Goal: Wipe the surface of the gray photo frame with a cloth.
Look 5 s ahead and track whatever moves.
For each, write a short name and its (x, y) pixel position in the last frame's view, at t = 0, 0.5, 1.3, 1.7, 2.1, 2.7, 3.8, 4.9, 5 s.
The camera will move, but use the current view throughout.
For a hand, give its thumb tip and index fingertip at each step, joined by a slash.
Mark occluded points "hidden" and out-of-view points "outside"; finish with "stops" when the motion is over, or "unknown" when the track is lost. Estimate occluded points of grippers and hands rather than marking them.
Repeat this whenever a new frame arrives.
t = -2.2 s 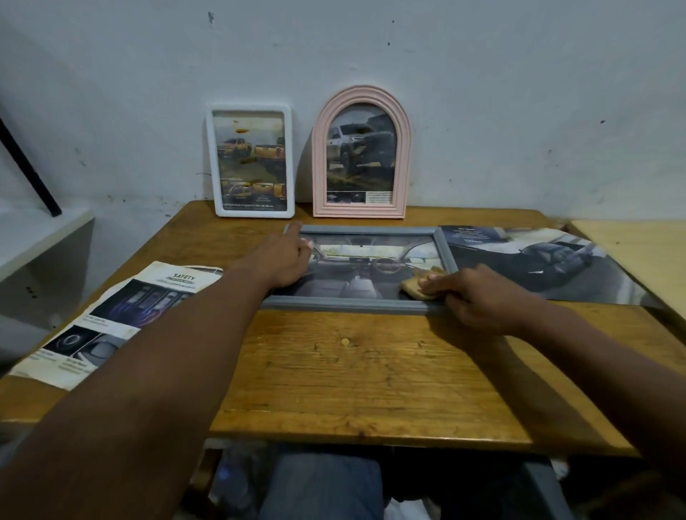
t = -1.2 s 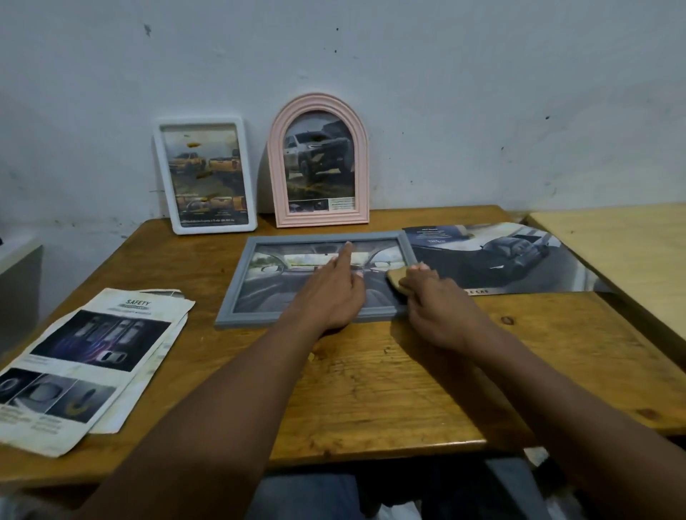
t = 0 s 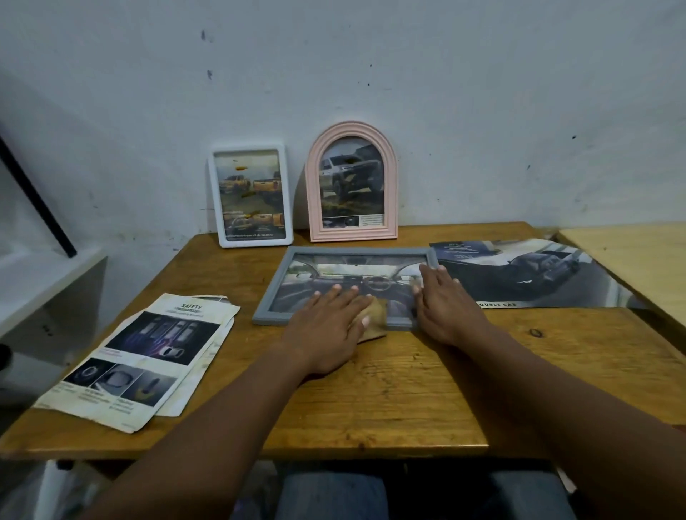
gray photo frame: (352, 284) (356, 285) (352, 286) (356, 283) (357, 286) (359, 286) (362, 295) (353, 288) (355, 287)
tan cloth: (371, 318) (303, 308) (303, 270) (340, 256) (363, 262) (349, 266) (537, 334) (560, 334) (560, 334)
left hand: (366, 316)/(370, 290) (293, 303)/(295, 281) (300, 271)/(289, 251) (341, 251)/(330, 237) (360, 234)/(361, 222) (325, 283)/(321, 259) (465, 310)/(453, 274) (295, 286)/(282, 264) (298, 285)/(284, 262)
right hand: (415, 287)/(423, 266) (414, 284)/(422, 271) (398, 287)/(411, 272) (397, 283)/(408, 270) (399, 287)/(410, 275) (356, 275)/(358, 270) (541, 335)/(540, 332) (411, 273)/(432, 254) (412, 274)/(433, 257)

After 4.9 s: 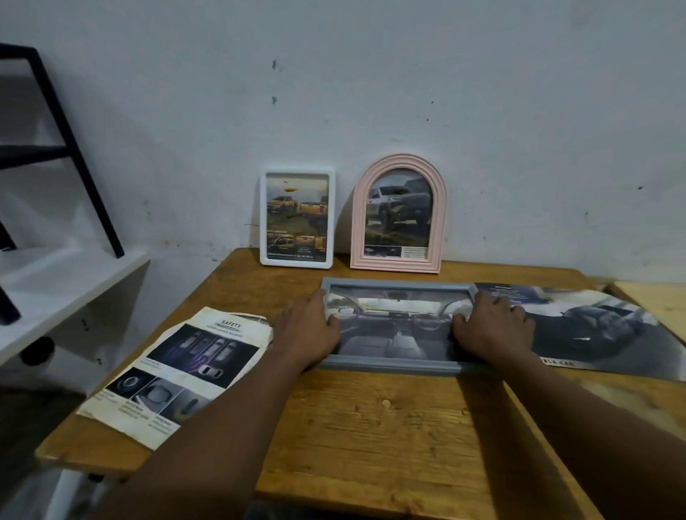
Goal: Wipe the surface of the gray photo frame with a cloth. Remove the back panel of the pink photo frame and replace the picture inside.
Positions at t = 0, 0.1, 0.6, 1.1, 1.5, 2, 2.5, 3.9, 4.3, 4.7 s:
gray photo frame: (397, 325) (398, 324) (415, 296) (491, 243) (544, 220) (536, 233) (536, 230) (542, 228) stops
pink arched photo frame: (399, 214) (399, 214) (399, 214) (399, 214) (399, 214) (399, 214) (399, 214) (407, 217) (429, 262) (485, 287)
arched white truck picture with 'Advanced' print on reverse: (399, 214) (399, 214) (399, 214) (399, 214) (399, 214) (399, 214) (399, 214) (405, 218) (424, 255) (473, 284)
left hand: (336, 315)/(323, 290) (338, 314)/(325, 288) (349, 280)/(333, 252) (434, 255)/(411, 208) (494, 231)/(473, 187) (498, 243)/(481, 202) (499, 244)/(482, 201) (381, 241)/(361, 201) (395, 274)/(375, 237) (430, 263)/(410, 246)
right hand: (457, 314)/(480, 297) (458, 316)/(480, 299) (489, 280)/(505, 265) (576, 236)/(603, 213) (620, 214)/(652, 193) (604, 228)/(626, 214) (593, 229)/(618, 209) (444, 222)/(454, 212) (469, 236)/(480, 221) (481, 218)/(482, 194)

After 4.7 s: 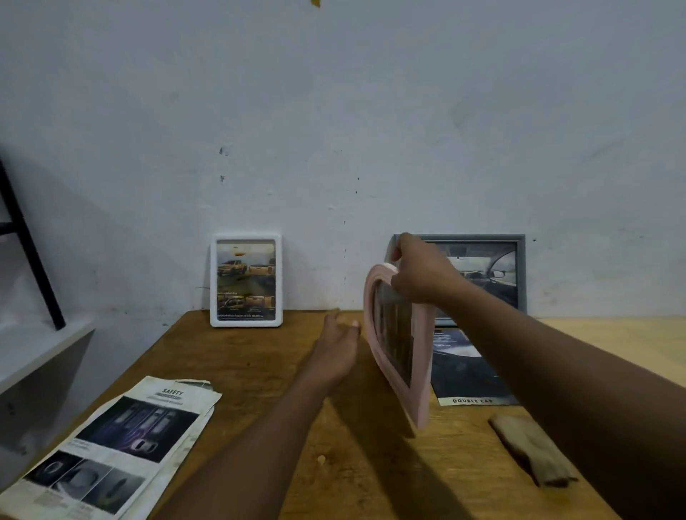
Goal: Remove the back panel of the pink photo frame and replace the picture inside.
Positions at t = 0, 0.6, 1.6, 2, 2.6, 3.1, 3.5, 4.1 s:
pink arched photo frame: (399, 338) (353, 382) (345, 398) (344, 398) (342, 396) (343, 393) (313, 387) (313, 387)
brown arched back panel: hidden (347, 376) (339, 387) (338, 385) (337, 384) (340, 375) (331, 341) (457, 369)
arched white truck picture with 'Advanced' print on reverse: (394, 335) hidden hidden hidden hidden hidden hidden (325, 374)
left hand: (358, 318)/(343, 302) (304, 318)/(295, 317) (324, 348)/(310, 325) (324, 348)/(310, 324) (326, 347)/(309, 316) (324, 350)/(305, 314) (316, 314)/(302, 285) (431, 363)/(418, 323)
right hand: (393, 277)/(393, 257) (357, 353)/(366, 339) (330, 349)/(334, 327) (325, 340)/(331, 325) (315, 319)/(332, 312) (361, 318)/(370, 319) (368, 324)/(373, 312) (475, 336)/(472, 331)

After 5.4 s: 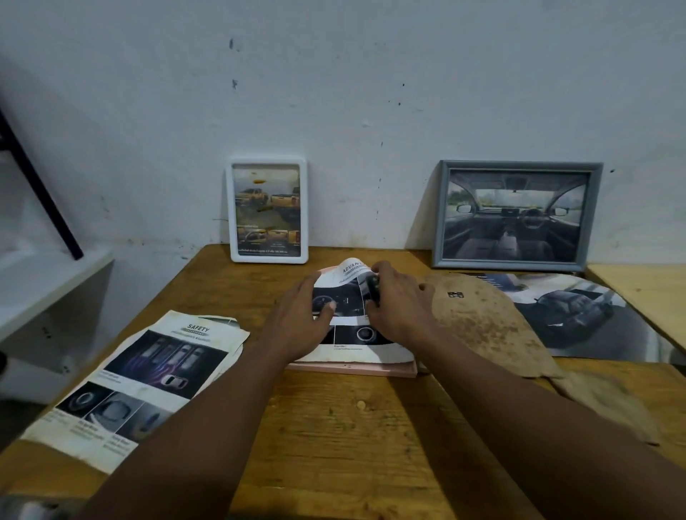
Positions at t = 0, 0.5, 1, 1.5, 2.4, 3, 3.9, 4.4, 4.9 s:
arched white truck picture with 'Advanced' print on reverse: (349, 314) (376, 271) (594, 303) (597, 324) (581, 322) stops
arched dark car picture with blank reverse: hidden hidden hidden hidden (219, 383) (203, 395) (218, 345) (329, 305) (345, 320)
'Safety' brochure page: (145, 381) (145, 381) (145, 381) (145, 381) (145, 381) (101, 396) (134, 385) (160, 374) (160, 374)
left hand: (335, 304)/(320, 268) (352, 265)/(328, 230) (540, 297)/(534, 271) (564, 324)/(549, 305) (281, 308)/(268, 270) (186, 356)/(175, 335) (200, 332)/(185, 314) (302, 298)/(291, 271) (310, 314)/(306, 292)
right hand: (368, 301)/(373, 268) (404, 241)/(421, 208) (605, 275)/(607, 240) (579, 314)/(575, 301) (297, 295)/(294, 275) (220, 346)/(212, 312) (248, 287)/(237, 259) (381, 254)/(355, 232) (374, 294)/(363, 275)

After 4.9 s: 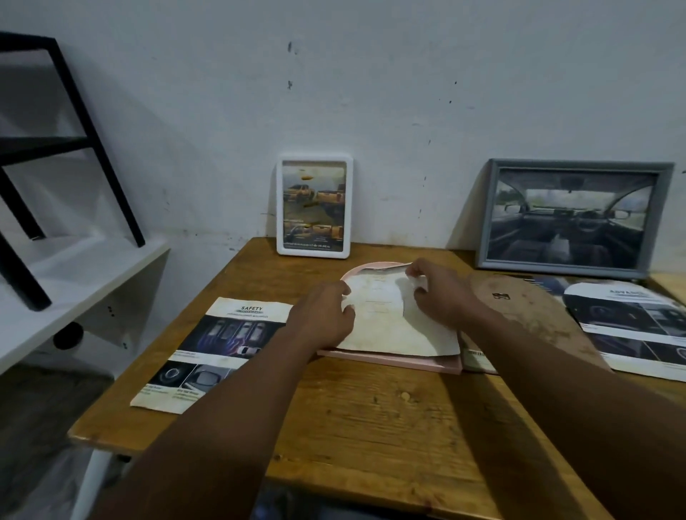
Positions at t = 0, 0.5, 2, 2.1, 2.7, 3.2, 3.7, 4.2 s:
pink arched photo frame: (391, 338) (391, 338) (391, 338) (391, 338) (391, 338) (391, 338) (391, 338) (397, 320)
brown arched back panel: (527, 319) (527, 319) (441, 282) (409, 303) (385, 313) (388, 316) (391, 318) (396, 316)
arched dark car picture with blank reverse: (388, 313) (389, 314) (402, 342) hidden hidden hidden hidden hidden
left hand: (354, 306)/(350, 285) (368, 306)/(363, 285) (407, 272)/(398, 244) (376, 283)/(365, 254) (364, 306)/(354, 274) (378, 301)/(367, 276) (384, 301)/(375, 271) (379, 292)/(365, 272)
right hand: (417, 291)/(406, 271) (415, 294)/(415, 275) (489, 267)/(494, 248) (461, 285)/(467, 267) (408, 297)/(420, 280) (397, 295)/(409, 277) (406, 297)/(414, 286) (437, 294)/(446, 285)

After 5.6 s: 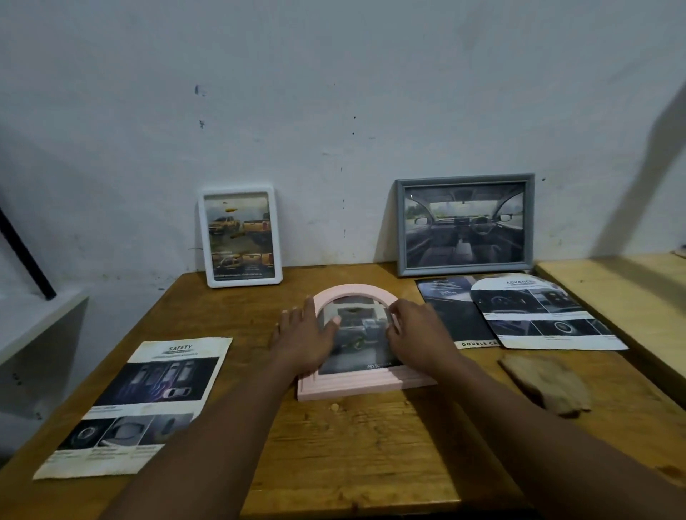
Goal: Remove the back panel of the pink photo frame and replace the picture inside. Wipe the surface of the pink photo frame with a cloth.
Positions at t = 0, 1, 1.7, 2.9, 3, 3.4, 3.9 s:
tan cloth: (547, 383) (512, 375) (377, 312) (368, 304) (357, 308) (342, 328) (374, 326)
arched dark car picture with blank reverse: (359, 336) (358, 337) (360, 337) (340, 337) (346, 335) stops
left hand: (334, 316)/(310, 294) (502, 361)/(483, 320) (327, 308)/(323, 280) (312, 310)/(306, 283) (311, 305)/(303, 281) (311, 312)/(304, 287) (313, 312)/(306, 287)
right hand: (386, 322)/(388, 307) (523, 380)/(519, 367) (370, 292)/(365, 296) (343, 333)/(354, 311) (329, 337)/(336, 319) (352, 343)/(329, 326) (333, 343)/(362, 324)

